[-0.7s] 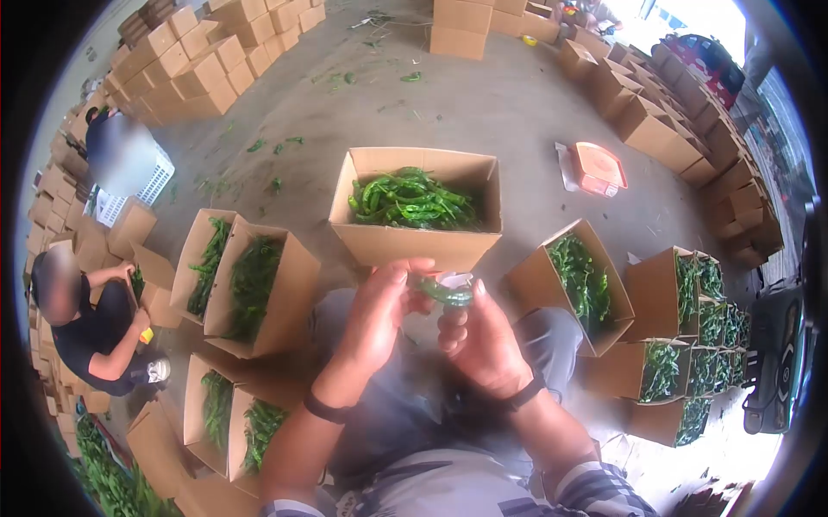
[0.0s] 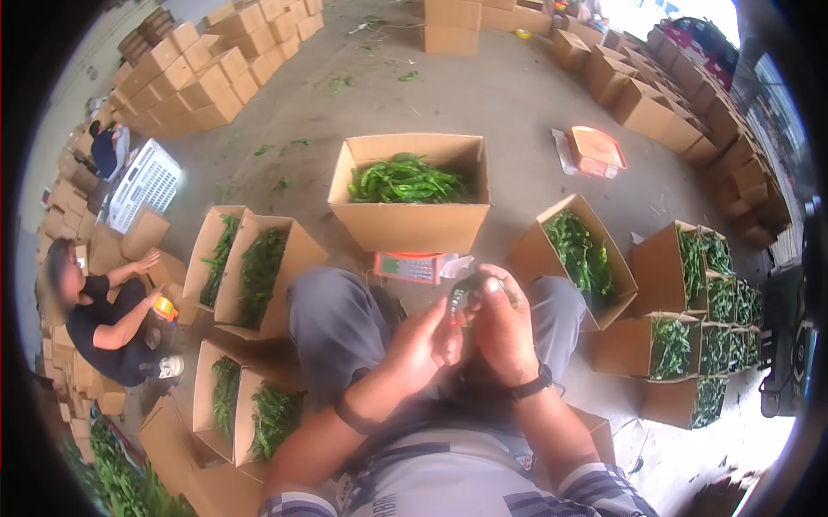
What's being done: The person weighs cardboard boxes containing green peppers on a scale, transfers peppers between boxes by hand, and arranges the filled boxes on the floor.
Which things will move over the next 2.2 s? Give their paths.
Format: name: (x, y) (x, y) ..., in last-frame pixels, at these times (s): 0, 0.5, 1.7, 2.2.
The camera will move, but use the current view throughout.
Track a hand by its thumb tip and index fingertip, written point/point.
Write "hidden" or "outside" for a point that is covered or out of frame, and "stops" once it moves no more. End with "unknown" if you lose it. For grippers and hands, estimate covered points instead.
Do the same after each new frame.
green pepper: (466, 292) (511, 308) hidden hidden
left hand: (434, 296)/(459, 320) (344, 296)/(358, 291) (315, 371)/(318, 366) (337, 427)/(335, 420)
right hand: (490, 281)/(478, 268) (504, 292)/(495, 306) (342, 314)/(331, 280) (412, 296)/(422, 270)

